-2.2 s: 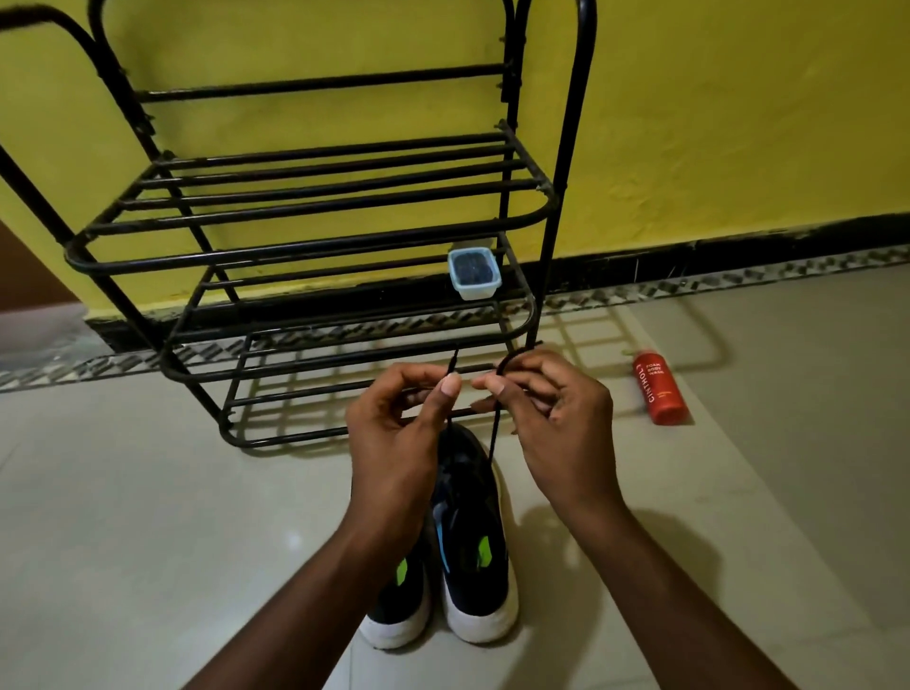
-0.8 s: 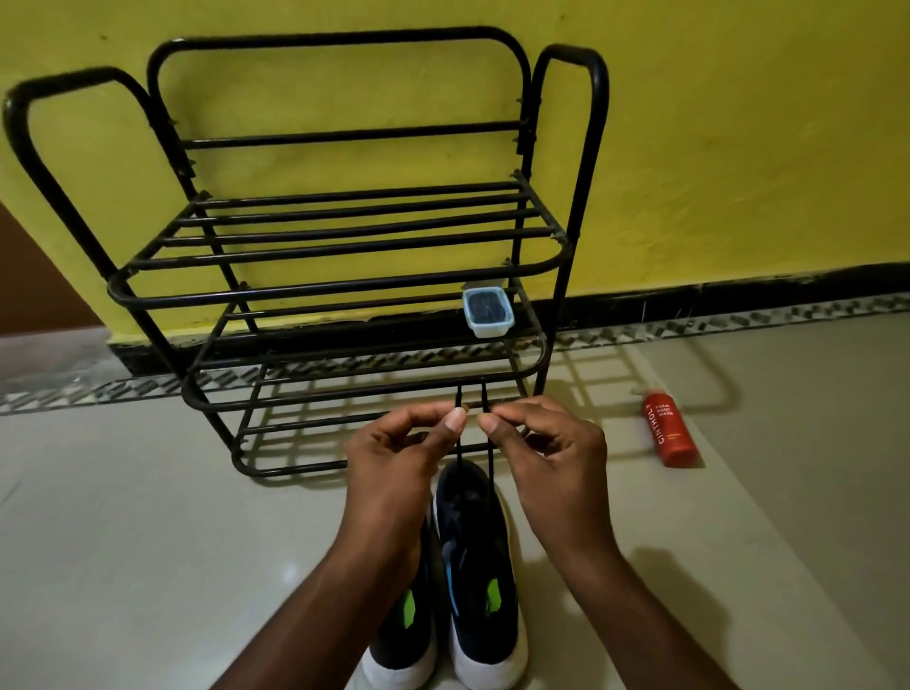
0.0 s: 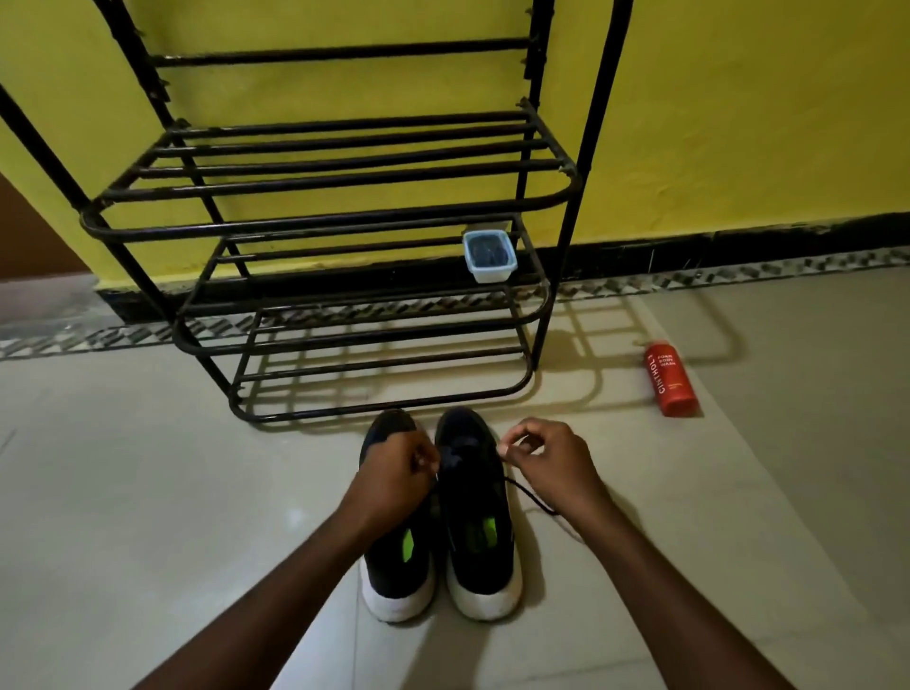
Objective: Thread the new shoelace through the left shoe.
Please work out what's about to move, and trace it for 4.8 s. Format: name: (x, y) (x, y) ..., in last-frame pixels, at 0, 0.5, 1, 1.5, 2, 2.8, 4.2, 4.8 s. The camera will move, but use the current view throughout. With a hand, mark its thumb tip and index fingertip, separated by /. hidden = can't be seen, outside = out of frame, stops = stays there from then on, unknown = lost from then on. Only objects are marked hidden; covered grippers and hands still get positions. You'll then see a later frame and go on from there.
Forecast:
black shoelace: (481, 462) (487, 462) (473, 455) (436, 452) (470, 445) (484, 430) (478, 484) (480, 486)
left hand: (428, 464)/(438, 467) (475, 441)/(484, 453) (440, 422)/(444, 428) (410, 414)/(402, 425) (456, 388)/(456, 402) (485, 438)/(470, 429) (410, 480)/(402, 489) (410, 480)/(397, 489)
right hand: (498, 446)/(504, 449) (497, 448)/(494, 444) (498, 440)/(504, 438) (461, 492)/(458, 492) (485, 453)/(479, 446) (505, 419)/(498, 405) (563, 475)/(597, 489) (564, 476)/(598, 492)

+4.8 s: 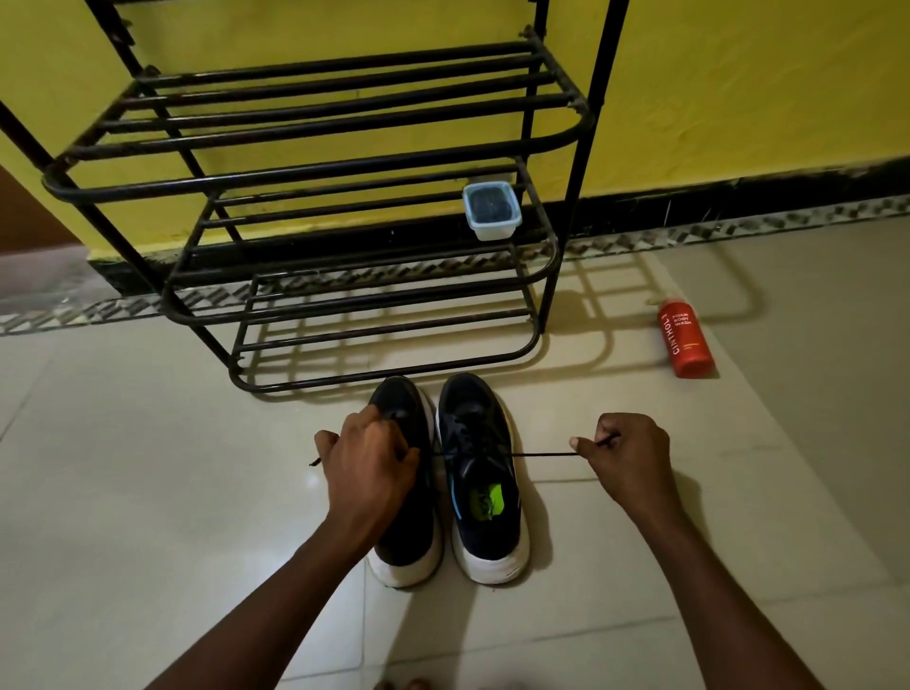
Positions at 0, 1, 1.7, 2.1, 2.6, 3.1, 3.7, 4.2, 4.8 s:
black shoelace: (485, 454) (499, 426) (496, 429) (489, 425) (477, 432) (481, 417) (478, 421) (476, 424) (474, 453)
left hand: (413, 449)/(400, 458) (469, 406)/(476, 416) (482, 437)/(470, 414) (454, 425)/(457, 423) (461, 390)/(463, 399) (486, 393)/(491, 417) (482, 417)/(482, 406) (468, 425)/(475, 414) (409, 458)/(423, 450)
right hand: (572, 442)/(607, 458) (513, 418)/(502, 408) (494, 432)/(477, 424) (512, 412)/(512, 416) (509, 436)/(492, 431) (509, 400)/(507, 401) (494, 420)/(492, 408) (502, 413)/(496, 399) (553, 449)/(544, 453)

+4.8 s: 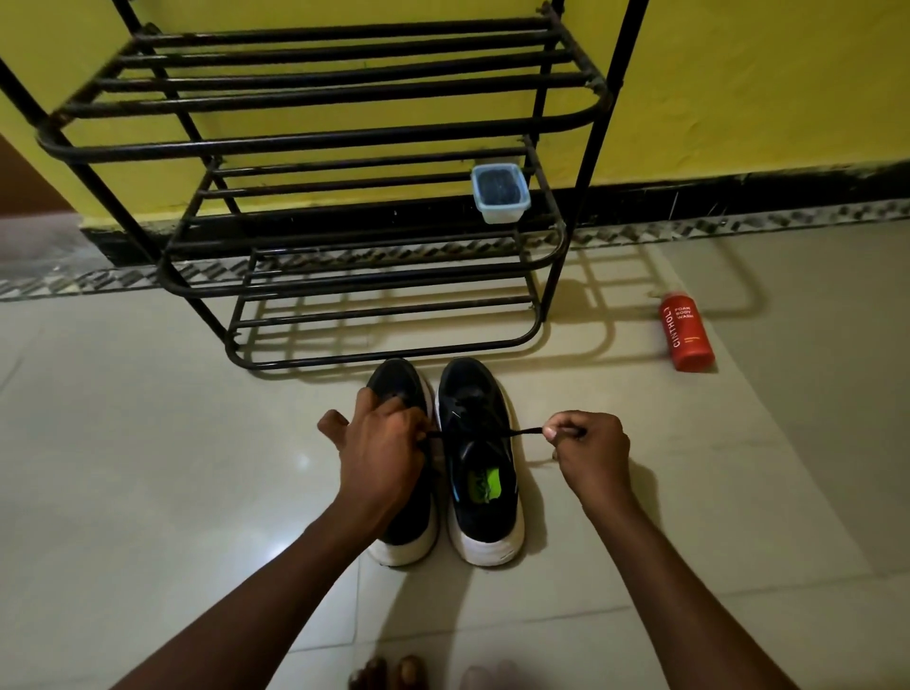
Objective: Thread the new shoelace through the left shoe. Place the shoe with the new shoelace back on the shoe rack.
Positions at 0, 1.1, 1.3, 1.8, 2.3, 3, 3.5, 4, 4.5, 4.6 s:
black sneaker with white sole: (479, 462) (479, 462) (479, 462) (470, 458) (476, 450) (473, 166) (430, 65) (416, 67) stops
black sneaker with white sole: (404, 469) (404, 469) (404, 469) (384, 464) (346, 474) (248, 154) (287, 60) (308, 69) (290, 46) (290, 46)
black shoelace: (482, 432) (476, 449) (431, 453) stops
left hand: (408, 439)/(422, 432) (422, 460)/(424, 447) (415, 515)/(396, 509) (392, 536)/(403, 518) (361, 504)/(386, 470) (166, 153)/(233, 17) (246, 29)/outside (269, 43)/outside outside outside
right hand: (552, 436)/(543, 439) (538, 436)/(540, 422) (489, 472)/(497, 459) (474, 529)/(483, 517) (465, 500)/(479, 470) (360, 74)/outside outside (353, 8)/outside outside outside

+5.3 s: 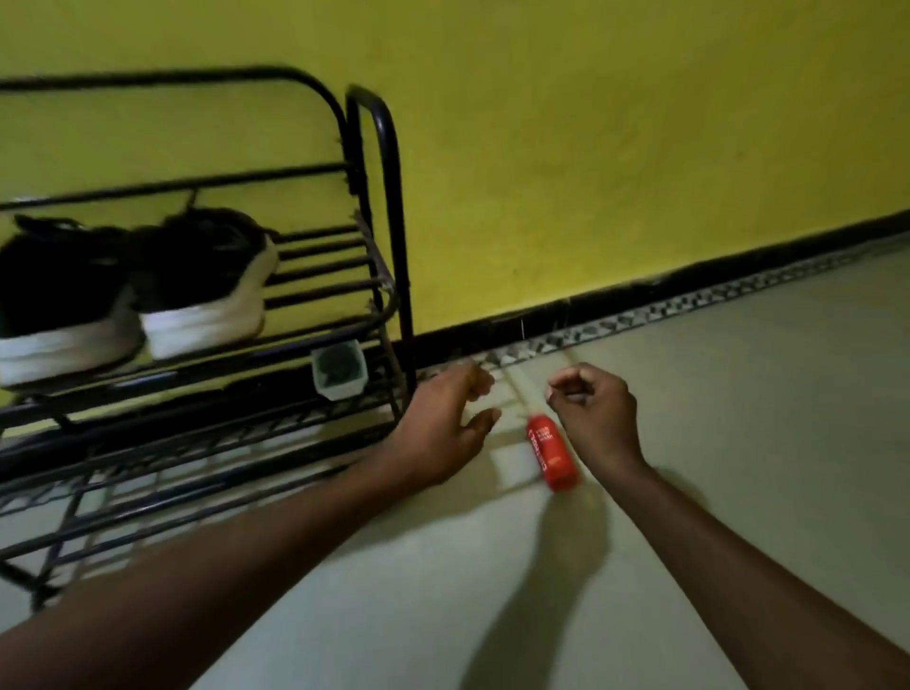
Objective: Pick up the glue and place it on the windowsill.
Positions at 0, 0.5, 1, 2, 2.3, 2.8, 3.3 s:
red pump bottle: (550, 450) (548, 436) (552, 425) outside outside outside outside
left hand: (498, 407)/(489, 383) (560, 452)/(545, 447) (567, 454)/(549, 449) outside outside outside outside
right hand: (551, 393)/(552, 389) (564, 435)/(563, 424) (555, 424)/(566, 421) outside outside outside outside

